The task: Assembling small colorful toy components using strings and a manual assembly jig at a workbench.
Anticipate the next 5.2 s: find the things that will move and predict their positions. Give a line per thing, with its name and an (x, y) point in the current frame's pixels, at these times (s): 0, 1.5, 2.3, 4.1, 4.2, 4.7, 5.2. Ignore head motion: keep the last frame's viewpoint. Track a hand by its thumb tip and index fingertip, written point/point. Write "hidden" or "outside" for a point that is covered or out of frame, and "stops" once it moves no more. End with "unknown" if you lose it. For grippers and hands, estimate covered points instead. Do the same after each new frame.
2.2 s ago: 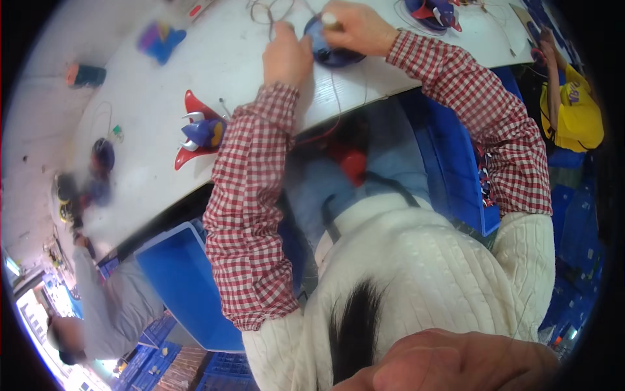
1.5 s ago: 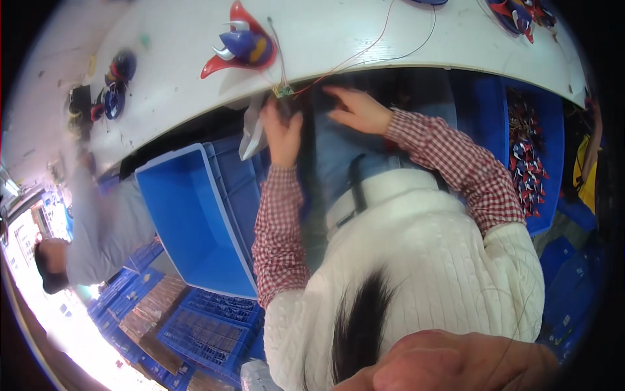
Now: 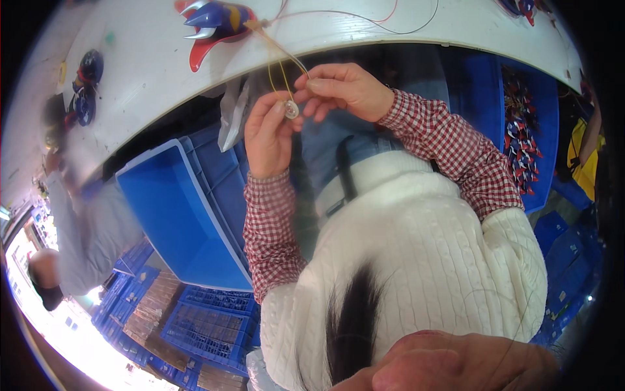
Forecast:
wire harness with small circuit boards and speaker: (293, 98) (299, 84) (300, 76) (299, 80) (297, 80) (296, 69) (297, 67)
left hand: (280, 108)/(286, 94) (296, 98)/(292, 79) (301, 94)/(288, 74) (290, 93)/(288, 87) (290, 89)/(288, 82) (301, 79)/(299, 74) (299, 78)/(294, 77)
right hand: (311, 96)/(299, 87) (316, 78)/(306, 76) (308, 90)/(302, 88) (316, 81)/(310, 80) (314, 81)/(309, 81) (318, 79)/(315, 74) (322, 80)/(319, 74)

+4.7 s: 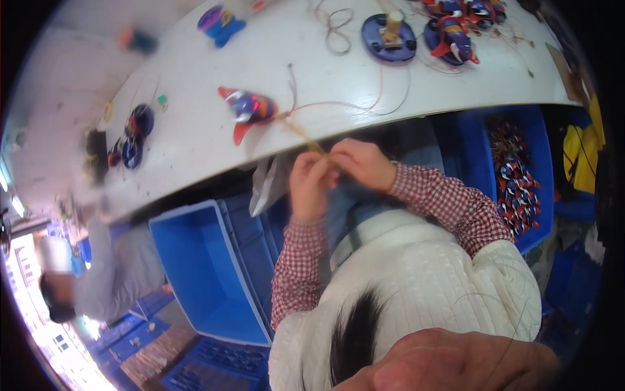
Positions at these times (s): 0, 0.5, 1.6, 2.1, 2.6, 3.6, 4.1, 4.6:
purple toy figure with red wings: (249, 108) (249, 108) (249, 108) (249, 108) (249, 108) (249, 108) (249, 108) (262, 112)
round blue toy base: (389, 39) (389, 39) (389, 39) (389, 39) (389, 39) (389, 31) (406, 42) (406, 42)
wooden test jig with knob and leads: (392, 31) (392, 31) (392, 31) (392, 31) (392, 31) (393, 35) outside outside
wire harness with small circuit boards and speaker: (320, 152) (322, 151) (331, 150) (332, 150) (335, 150) hidden hidden (298, 153)
right hand: (337, 160)/(334, 157) (340, 161)/(337, 157) (346, 158)/(347, 155) unknown

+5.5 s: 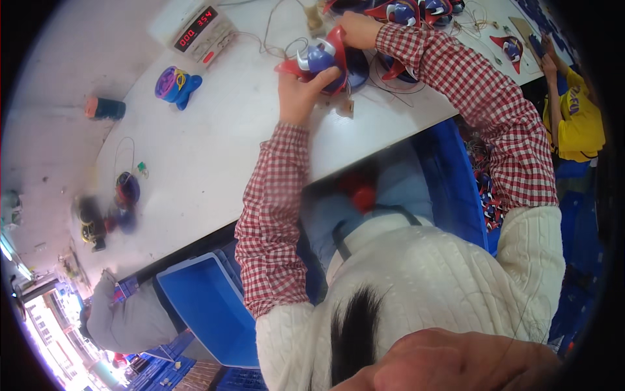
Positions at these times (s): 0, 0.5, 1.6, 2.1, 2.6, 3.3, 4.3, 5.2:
purple toy figure with red wings: (320, 59) (294, 66) (128, 191) stops
round blue toy base: (353, 68) (335, 69) (135, 199) stops
purple toy figure with red wings: (395, 66) (395, 66) (395, 66) (420, 58) (380, 90) (342, 39) (394, 246) (277, 256)
round blue toy base: (391, 72) (391, 72) (391, 72) (408, 70) (414, 98) (516, 73) (420, 47) (376, 93)
wire harness with small circuit boards and speaker: (345, 103) (332, 113) hidden hidden hidden hidden hidden hidden
wire harness with small circuit boards and speaker: hidden hidden hidden hidden hidden hidden (421, 175) (354, 230)
left hand: (334, 73)/(317, 63) (311, 82)/(301, 68) (132, 196)/(132, 217) (410, 78)/(378, 41) (373, 103)/(353, 69) (344, 49)/(323, 14) (384, 242)/(387, 199) (288, 263)/(282, 224)
right hand: (340, 38)/(341, 34) (319, 40)/(316, 36) (436, 52)/(431, 50) (413, 62)/(413, 54) (428, 95)/(419, 79) (521, 79)/(512, 62) (430, 43)/(423, 43) (397, 93)/(390, 91)

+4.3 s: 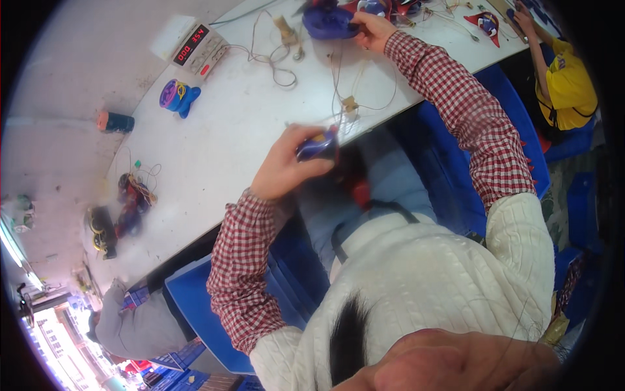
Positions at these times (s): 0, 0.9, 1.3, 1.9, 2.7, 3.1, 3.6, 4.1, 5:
wooden test jig with knob and leads: (286, 32) (286, 32) (286, 32) (286, 32) (311, 40) (297, 77) (310, 112) (322, 114) (318, 95)
purple toy figure with red wings: (318, 147) (239, 168) (179, 209) (214, 153) (215, 139) stops
round blue toy base: (329, 22) (304, 62) (292, 123) (299, 120) (326, 146) (316, 139) (311, 120) (320, 120) (319, 99)
round blue toy base: hidden hidden (319, 50) (313, 60) (350, 38) stops
wire harness with small circuit boards and speaker: (349, 108) (298, 158) (206, 218) (216, 197) (216, 197) (216, 197) (216, 197) (216, 197) (200, 178)
left hand: (327, 165)/(324, 132) (246, 191)/(239, 158) (177, 218)/(175, 190) (206, 161)/(212, 140) (302, 147)/(292, 139) (293, 137)/(290, 134) (281, 120)/(280, 118) (286, 121)/(283, 121) (177, 210)/(171, 205)
right hand: (343, 19)/(341, 22) (321, 59)/(317, 60) (308, 107)/(300, 109) (309, 77)/(313, 68) (306, 28)/(311, 23) (298, 61)/(301, 62) (308, 120)/(299, 113) (312, 124)/(307, 119) (234, 199)/(227, 194)

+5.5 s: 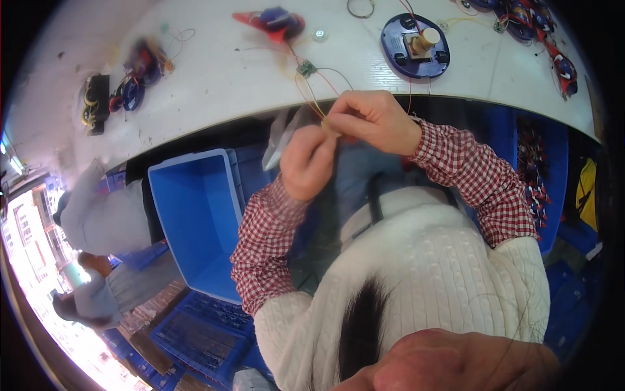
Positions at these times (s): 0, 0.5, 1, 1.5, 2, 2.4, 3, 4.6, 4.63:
purple toy figure with red wings: (275, 23) (275, 23) (275, 23) (275, 23) (275, 23) (296, 22) (323, 27) stops
wire harness with small circuit boards and speaker: (307, 69) (325, 76) (328, 78) (327, 79) (321, 83) (309, 75) (310, 74) (321, 77) (323, 77)
left hand: (328, 136)/(330, 132) (336, 144)/(335, 130) (337, 88)/(340, 75) (335, 89)/(333, 82) (326, 73)/(318, 66) (303, 44)/(294, 42) (257, 133)/(250, 125) (357, 124)/(353, 121) (357, 123)/(353, 120)
right hand: (335, 126)/(331, 123) (343, 43)/(339, 30) (355, 50)/(353, 43) (354, 52)/(354, 47) (348, 52)/(347, 50) (345, 58)/(345, 55) (355, 66)/(354, 62) (359, 76)/(358, 69) (360, 75)/(359, 68)

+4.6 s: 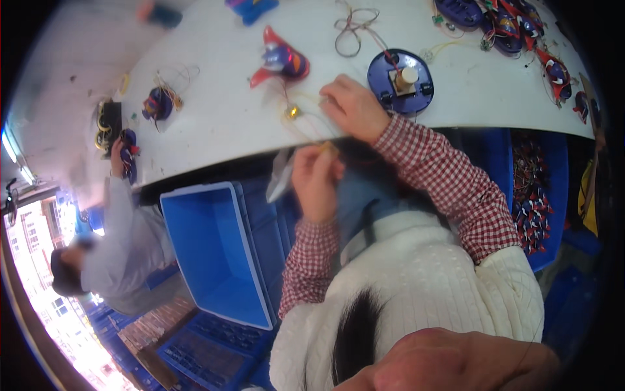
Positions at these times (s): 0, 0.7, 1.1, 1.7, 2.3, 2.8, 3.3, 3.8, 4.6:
wooden test jig with knob and leads: (404, 79) (404, 79) (404, 79) (404, 79) (403, 25) (412, 21) stops
purple toy figure with red wings: (283, 61) (283, 61) (283, 61) (283, 61) (283, 61) (273, 67) (269, 37) (374, 63) (132, 73)
round blue toy base: (400, 82) (400, 82) (400, 82) (400, 82) (395, 78) (373, 89) (418, 75) (418, 75) (152, 64)
wire harness with small circuit boards and speaker: (293, 111) (290, 114) (289, 112) (279, 116) (279, 116) (279, 116) (284, 101) (399, 57) (228, 63)
left hand: (324, 153)/(321, 150) (320, 155)/(313, 152) (319, 154)/(315, 152) (380, 126)/(341, 86) (408, 107)/(369, 60) (294, 84)/(258, 73) (278, 43)/(270, 42) (385, 85)/(372, 62) (155, 73)/(147, 64)
right hand: (326, 104)/(325, 98) (333, 136)/(326, 131) (337, 154)/(331, 151) (408, 107)/(413, 87) (397, 31)/(399, 20) (353, 92)/(343, 68) (290, 110)/(285, 102) (410, 66)/(400, 51) (362, 102)/(357, 85)

